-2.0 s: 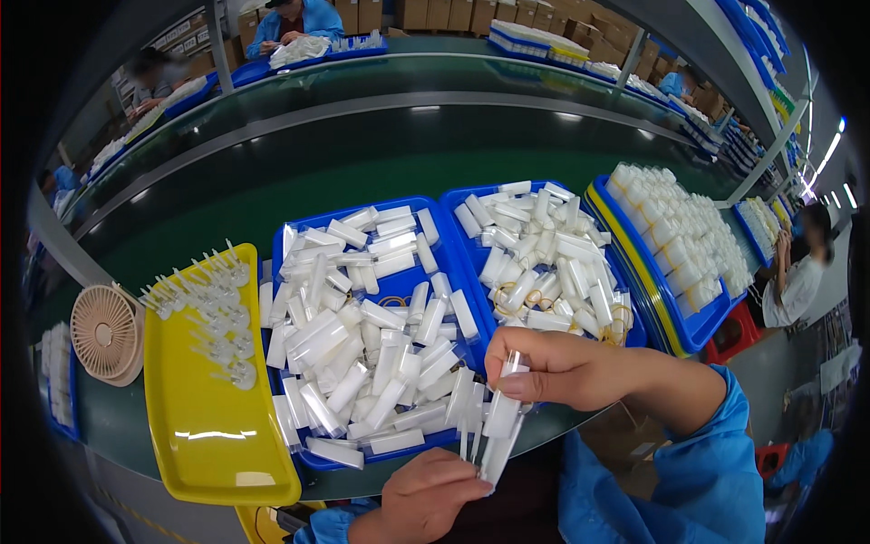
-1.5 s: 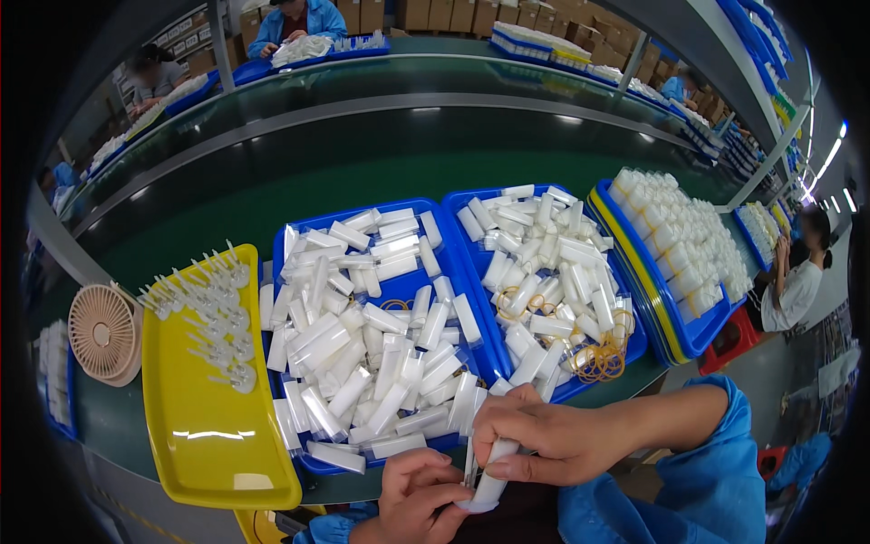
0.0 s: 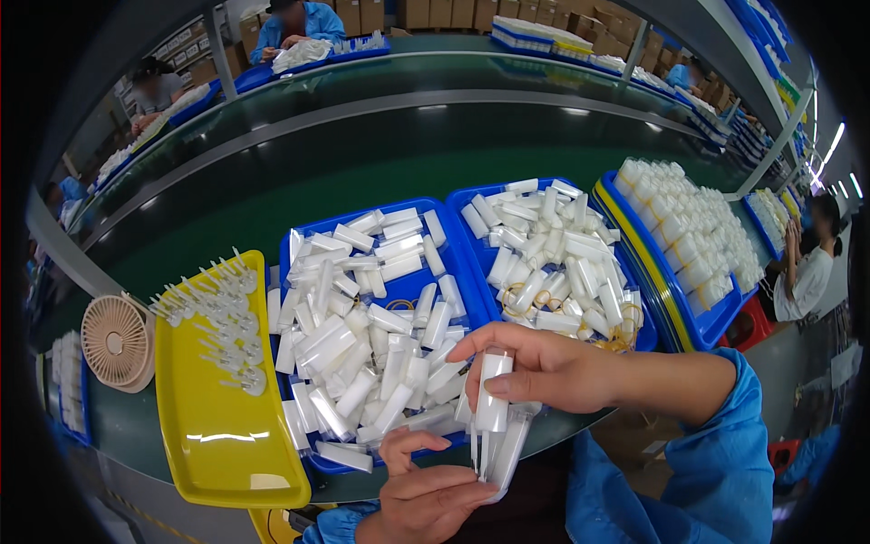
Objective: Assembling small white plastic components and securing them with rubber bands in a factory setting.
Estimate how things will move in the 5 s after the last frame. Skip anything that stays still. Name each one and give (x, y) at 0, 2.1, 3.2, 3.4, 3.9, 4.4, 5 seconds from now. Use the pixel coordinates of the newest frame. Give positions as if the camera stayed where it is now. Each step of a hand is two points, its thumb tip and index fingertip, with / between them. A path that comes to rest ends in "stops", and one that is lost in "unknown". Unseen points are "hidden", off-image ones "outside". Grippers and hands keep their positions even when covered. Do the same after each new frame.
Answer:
white pronged holder with tubes: (495, 465) (449, 458) (499, 463) (508, 465) (518, 472) (520, 496) (486, 486)
white tube in clear casing: (493, 390) (427, 435) hidden hidden hidden hidden hidden
white tube in clear casing: hidden (441, 275) (513, 398) (524, 413) (521, 457) hidden hidden
left hand: (488, 491)/(486, 488) (451, 484)/(447, 480) (491, 483)/(498, 485) (495, 485)/(505, 488) (499, 492)/(475, 482) outside/(548, 461) (522, 512)/(512, 489)
right hand: (491, 388)/(459, 362) (420, 299)/(408, 273) (507, 386)/(472, 349) (515, 394)/(483, 362) (515, 452)/(489, 421) (545, 522)/(533, 500) (590, 341)/(595, 336)

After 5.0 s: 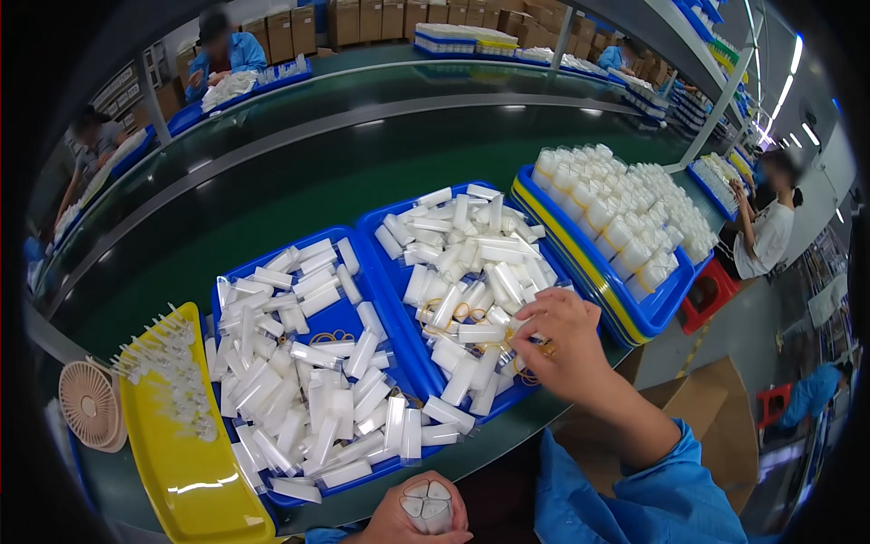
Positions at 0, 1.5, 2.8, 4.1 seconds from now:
yellow rubber band: (522, 336) (440, 488) hidden hidden
left hand: (470, 530)/(456, 508) (439, 498)/(373, 449) (176, 451)/(166, 430) (335, 524)/(309, 512)
right hand: (522, 348)/(525, 342) (491, 504)/(424, 449) (692, 253)/(691, 248) (383, 387)/(358, 356)

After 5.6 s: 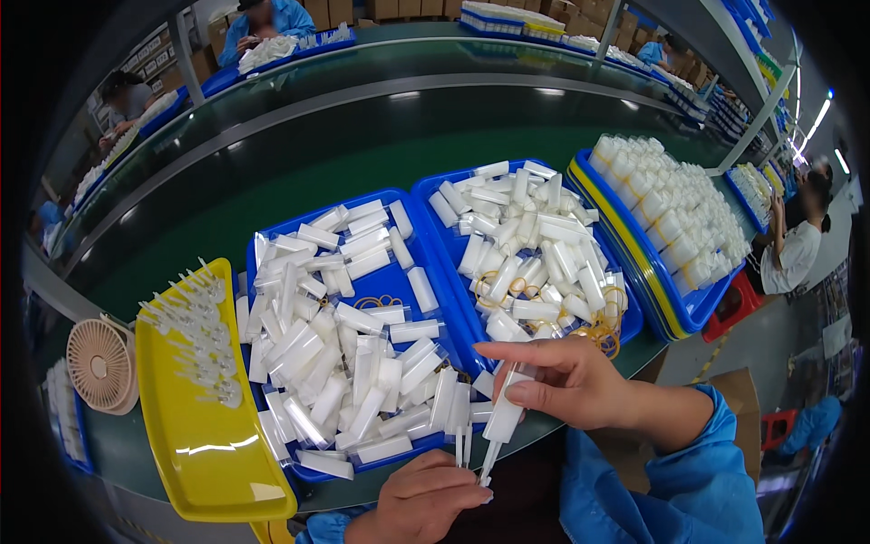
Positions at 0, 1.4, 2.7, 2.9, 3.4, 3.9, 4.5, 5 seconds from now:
white pronged holder: (474, 465) (421, 482) (461, 469) (455, 469) (443, 478) (424, 486) (407, 475) (456, 464)
white tube in clear casing: (508, 404) (434, 447) (486, 449) (478, 453) (467, 452) hidden hidden hidden
white tube in clear casing: hidden hidden (473, 404) (467, 411) (448, 417) (414, 463) (414, 442) (471, 437)
white tube in clear casing: hidden hidden hidden hidden hidden hidden (337, 259) (457, 367)
left hand: (474, 497)/(485, 499) (440, 500)/(424, 488) (466, 497)/(473, 499) (463, 496)/(465, 497) (451, 493)/(426, 489) (429, 492)/(405, 481) (426, 487)/(405, 484) (472, 486)/(462, 482)
right hand: (511, 394)/(478, 350) (418, 290)/(382, 274) (472, 400)/(424, 357) (470, 406)/(419, 359) (458, 412)/(407, 365) (411, 447)/(349, 408) (350, 274)/(337, 254) (444, 364)/(409, 314)

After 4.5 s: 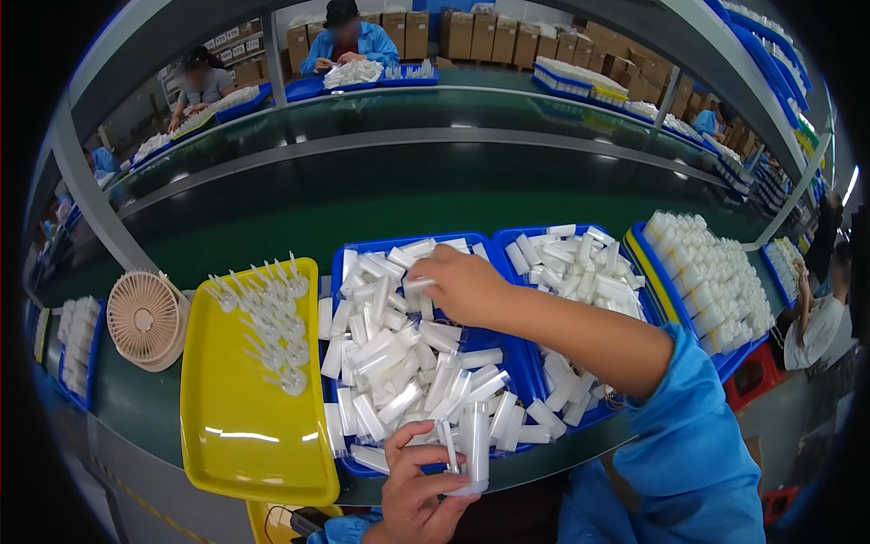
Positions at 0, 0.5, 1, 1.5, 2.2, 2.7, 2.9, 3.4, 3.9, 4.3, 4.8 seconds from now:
white pronged holder: (465, 475) (510, 469) (517, 477) (515, 507) (479, 482) (503, 479) (506, 481) (510, 484) (506, 481) (515, 474) (511, 432)
white tube in clear casing: (477, 446) (526, 447) (536, 457) hidden hidden hidden hidden hidden hidden hidden hidden
white tube in clear casing: (420, 284) (526, 386) (544, 415) (531, 480) (488, 456) (516, 454) (520, 456) (526, 464) hidden hidden hidden
white tube in clear casing: hidden (455, 296) (455, 296) (455, 296) (442, 281) (503, 371) (508, 385) (522, 406) (522, 420) (511, 441) (505, 402)
left hand: (478, 487)/(464, 481) (518, 491)/(513, 484) (521, 499)/(520, 492) (516, 511)/(503, 497) (493, 500)/(476, 492) (513, 499)/(504, 490) (516, 499)/(505, 488) (516, 506)/(504, 493) (520, 497)/(505, 483) (527, 496)/(441, 428) (486, 425)/(483, 381)
right hand: (430, 300)/(420, 280) (520, 380)/(490, 339) (541, 415)/(537, 399) (525, 488)/(516, 474) (452, 306)/(442, 295) (494, 366)/(466, 334) (499, 377)/(467, 349) (512, 391)/(475, 356) (517, 415)/(485, 387) (500, 424)/(469, 404) (494, 373)/(466, 373)

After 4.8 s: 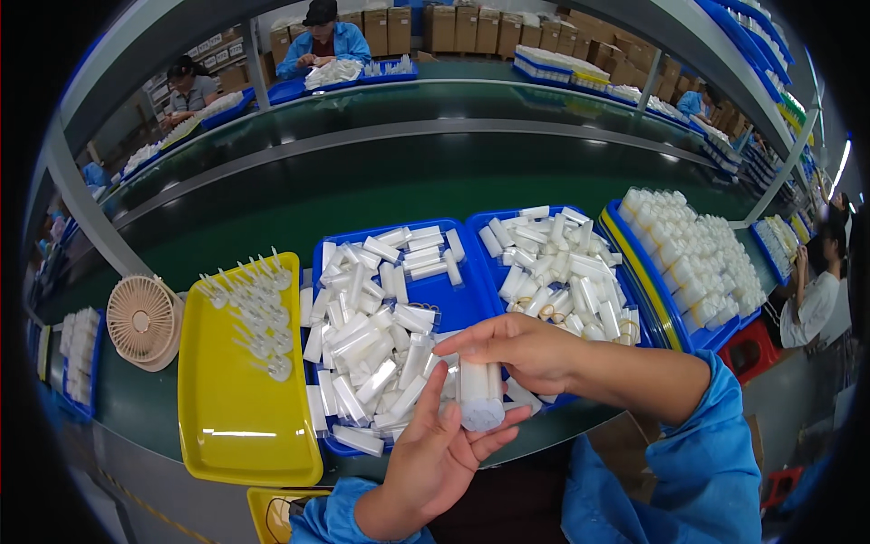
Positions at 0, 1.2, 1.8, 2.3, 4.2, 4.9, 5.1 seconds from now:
white pronged holder: (481, 408) (486, 471) (455, 458) (478, 449) (738, 299) hidden hidden
yellow rubber band: hidden (581, 360) (516, 417) (465, 497) hidden hidden hidden
white pronged holder: hidden hidden hidden hidden hidden (217, 296) (206, 318)
left hand: (452, 399)/(454, 359) (510, 503)/(508, 482) (505, 475)/(487, 463) (502, 462)/(433, 365) (220, 424)/(203, 401) (228, 341)/(227, 329) (223, 336)/(223, 323)
right hand: (462, 350)/(437, 351) (590, 367)/(587, 357) (533, 403)/(535, 396) outside/(502, 540) (735, 290)/(735, 291) (488, 339)/(478, 328) (481, 334)/(469, 325)

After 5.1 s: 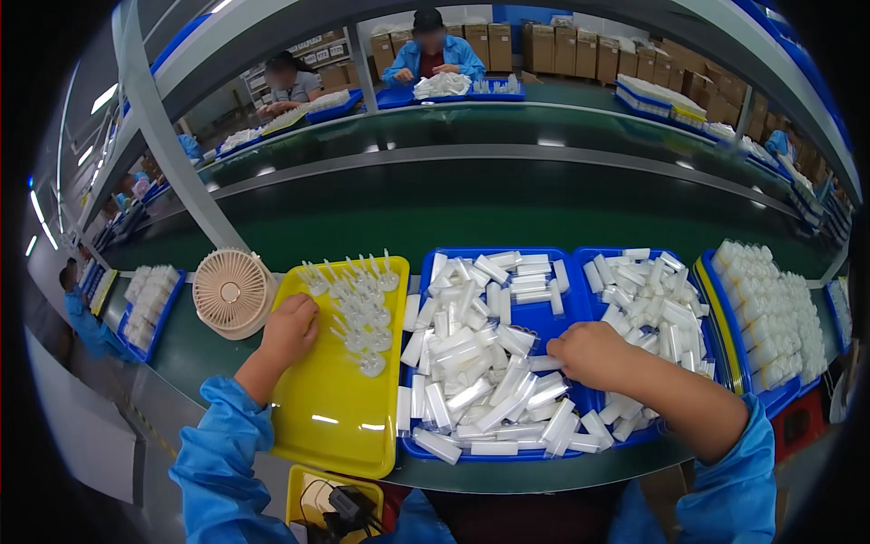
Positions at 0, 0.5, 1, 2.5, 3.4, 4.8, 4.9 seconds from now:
white pronged holder: (302, 302) (293, 273) (526, 470) (536, 510) (529, 483) (512, 479) (509, 474)
white tube in clear casing: (544, 363) (603, 357) (589, 413) (560, 500) (546, 466) hidden hidden
white tube in clear casing: hidden hidden hidden hidden (585, 371) (527, 455) (516, 452)
left hand: (316, 322)/(318, 310) (298, 285)/(296, 273) (512, 499)/(512, 488) (527, 524)/(527, 515) (521, 500)/(522, 493) (508, 498)/(497, 489) (509, 494)/(497, 485)
right hand: (571, 364)/(561, 354) (614, 370)/(611, 356) (608, 395)/(588, 367) (566, 500)/(552, 467) (575, 371)/(571, 331) (530, 448)/(505, 414) (529, 406)/(510, 374)

